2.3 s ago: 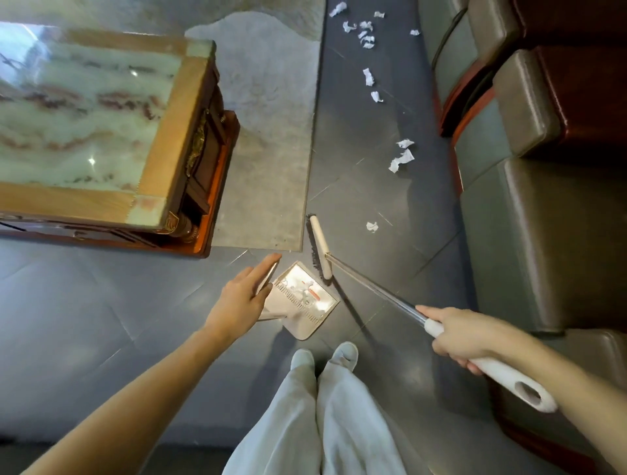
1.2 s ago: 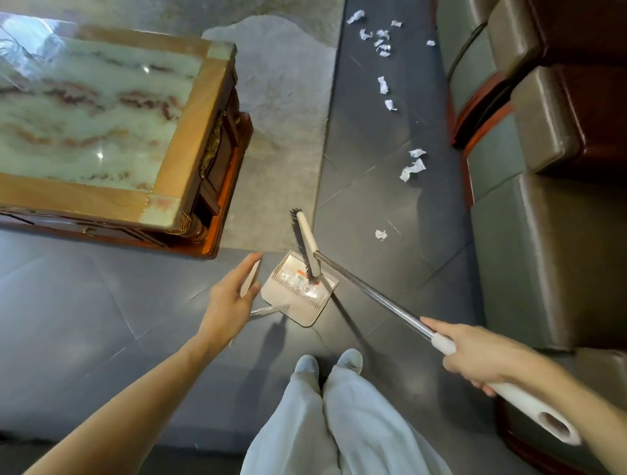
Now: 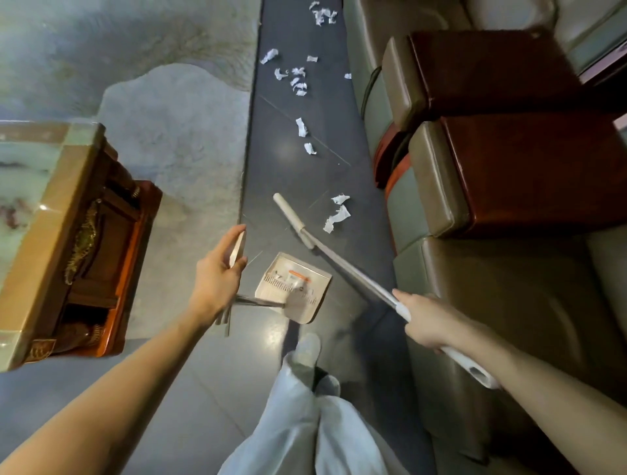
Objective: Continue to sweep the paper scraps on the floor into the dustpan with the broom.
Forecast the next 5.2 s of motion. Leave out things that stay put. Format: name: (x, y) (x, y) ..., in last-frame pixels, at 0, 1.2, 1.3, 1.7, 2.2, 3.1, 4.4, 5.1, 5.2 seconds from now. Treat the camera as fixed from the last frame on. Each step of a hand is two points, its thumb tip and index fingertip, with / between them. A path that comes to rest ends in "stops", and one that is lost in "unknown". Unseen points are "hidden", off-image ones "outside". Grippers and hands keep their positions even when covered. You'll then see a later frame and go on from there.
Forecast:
broom with white grip and metal pole: (353, 272) (371, 113) (375, 94) (367, 37) (346, 51) outside outside outside outside
beige long-handled dustpan: (292, 288) (322, 121) (324, 107) (329, 63) (328, 44) outside outside outside outside
cluster of white paper scraps: (296, 79) (296, 79) (296, 79) (296, 79) (296, 79) (296, 79) (289, 70) (281, 81) (280, 88)
left hand: (242, 255)/(243, 222) (294, 97)/(294, 74) (295, 85)/(294, 62) (299, 41)/(295, 21) (297, 29)/(292, 10) outside outside outside outside
right hand: (410, 317)/(392, 282) (413, 136)/(400, 122) (413, 112)/(401, 105) (395, 50)/(386, 54) (387, 50)/(368, 52) outside outside outside outside

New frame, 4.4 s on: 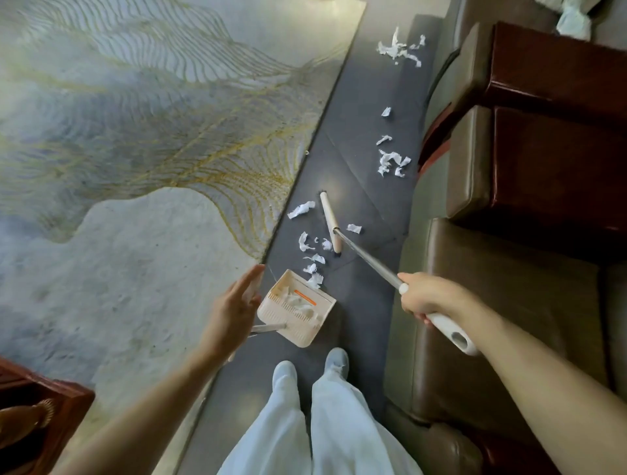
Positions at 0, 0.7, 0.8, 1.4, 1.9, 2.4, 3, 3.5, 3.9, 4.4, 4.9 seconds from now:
broom with white grip and metal pole: (370, 260) (349, 274) (347, 286) (329, 198) (310, 261) (361, 199) (412, 98) (436, 53) (432, 50) (427, 47) (400, 67)
beige long-handled dustpan: (296, 309) (296, 281) (293, 282) (270, 266) (260, 266) (278, 242) (351, 106) (369, 50) stops
cluster of white paper scraps: (315, 255) (301, 259) (296, 275) (282, 274) hidden hidden hidden hidden hidden hidden hidden
long white paper scrap: (301, 209) (301, 209) (301, 209) (301, 209) (276, 266) hidden hidden hidden hidden hidden hidden
cluster of white paper scraps: (393, 162) (393, 162) (393, 162) (393, 162) (393, 162) (393, 162) (393, 162) (393, 162) (392, 127) (389, 46) (381, 55)
left hand: (257, 297)/(259, 264) (266, 257)/(265, 228) (263, 257)/(263, 227) (236, 245)/(230, 217) (231, 237)/(228, 210) (252, 210)/(247, 178) (318, 112)/(320, 83) (351, 37)/(356, 15) unknown
right hand: (414, 301)/(397, 275) (392, 309)/(378, 281) (395, 324)/(379, 294) (362, 230)/(354, 220) (361, 284)/(340, 264) (411, 234)/(393, 209) (443, 116)/(427, 111) (457, 69)/(449, 70) unknown

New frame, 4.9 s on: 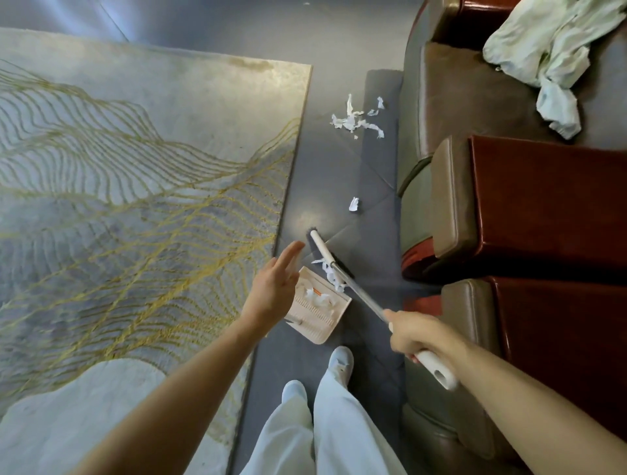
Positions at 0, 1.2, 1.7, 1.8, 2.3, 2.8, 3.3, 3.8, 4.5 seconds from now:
broom with white grip and metal pole: (362, 296) (402, 148) (406, 61) (403, 42) (412, 13) (407, 22) (387, 20) (380, 20) outside
beige long-handled dustpan: (313, 306) (365, 147) (364, 72) (359, 53) outside outside outside outside outside
cluster of white paper strips: (356, 119) (356, 119) (356, 119) (356, 119) (356, 119) (356, 119) (332, 116) (335, 117) (329, 55)
left hand: (294, 270)/(300, 239) (345, 111)/(347, 87) (337, 53)/(339, 31) (333, 36)/(334, 15) outside outside outside outside outside
right hand: (405, 342)/(388, 309) (427, 173)/(419, 169) (443, 74)/(426, 69) (434, 56)/(423, 54) (429, 27)/(427, 30) (432, 29)/(425, 33) (429, 22)/(414, 22) (403, 28)/(398, 32) outside

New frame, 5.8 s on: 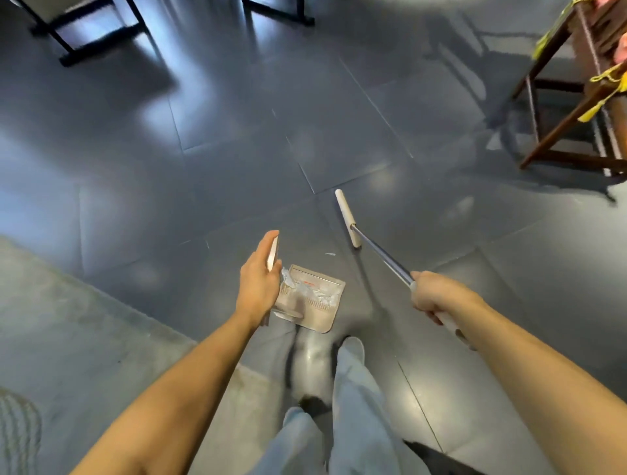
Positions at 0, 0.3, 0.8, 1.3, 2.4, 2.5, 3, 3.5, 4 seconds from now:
broom with white grip and metal pole: (386, 258) (366, 236) (371, 239) (347, 185) (274, 146) (296, 159) (377, 249) (364, 292) (333, 168)
beige long-handled dustpan: (309, 298) (317, 257) (318, 251) (286, 209) (218, 195) (239, 211) (316, 310) (336, 318) (297, 220)
left hand: (275, 261)/(276, 232) (287, 225)/(286, 196) (283, 231)/(281, 205) (239, 192)/(230, 164) (174, 200)/(161, 172) (193, 215)/(181, 186) (272, 292)/(267, 260) (289, 281)/(287, 251) (244, 229)/(227, 205)
right hand: (428, 302)/(415, 282) (413, 274)/(397, 261) (439, 257)/(404, 241) (398, 194)/(382, 197) (320, 145)/(310, 153) (346, 158)/(326, 161) (430, 258)/(414, 260) (440, 291)/(400, 293) (397, 153)/(367, 166)

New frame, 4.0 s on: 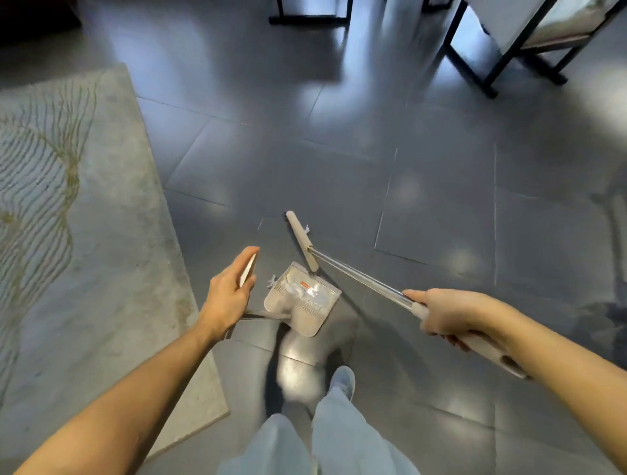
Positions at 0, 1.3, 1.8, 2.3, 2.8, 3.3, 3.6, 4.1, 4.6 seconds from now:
broom with white grip and metal pole: (367, 280) (321, 252) (286, 283) (285, 152) (274, 49) (257, 41) (248, 45) outside outside
beige long-handled dustpan: (301, 300) (260, 305) (238, 294) (236, 161) (239, 79) (226, 54) (223, 44) outside outside
left hand: (251, 275)/(254, 244) (211, 309)/(206, 274) (196, 274)/(190, 247) (198, 152)/(191, 127) (208, 64)/(200, 48) (201, 36)/(196, 23) (198, 29)/(192, 17) outside outside
right hand: (433, 320)/(402, 302) (370, 257)/(348, 255) (339, 287)/(317, 286) (329, 153)/(310, 158) (305, 52)/(297, 60) (278, 43)/(275, 50) (275, 38)/(267, 51) outside outside

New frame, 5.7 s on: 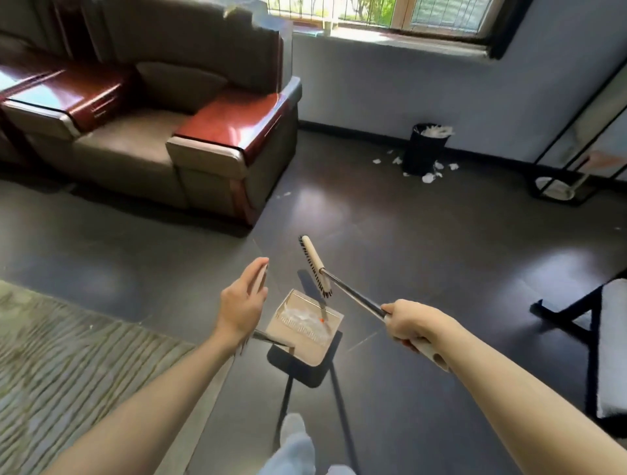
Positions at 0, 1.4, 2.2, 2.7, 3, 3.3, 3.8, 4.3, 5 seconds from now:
broom with white grip and metal pole: (357, 297) (402, 86) (421, 95) (427, 81) (421, 97) (419, 96) (429, 108) (481, 105) (528, 105)
beige long-handled dustpan: (303, 328) (369, 82) (392, 71) (389, 69) (389, 70) (391, 70) (406, 76) (450, 92) (490, 95)
torn white paper scrap: (397, 161) (397, 161) (403, 114) (407, 69) (407, 69) (408, 69) hidden hidden hidden
left hand: (266, 283)/(263, 255) (357, 73)/(361, 60) (379, 67)/(380, 58) (378, 66)/(379, 57) (377, 66)/(378, 58) (383, 66)/(384, 59) (396, 69)/(398, 61) (440, 79)/(440, 69) (474, 84)/(473, 76)
right hand: (398, 325)/(379, 316) (415, 95)/(412, 100) (430, 99)/(429, 102) (437, 81)/(435, 85) (431, 100)/(429, 105) (436, 95)/(429, 100) (440, 111)/(438, 115) (506, 109)/(493, 111) (541, 110)/(537, 110)

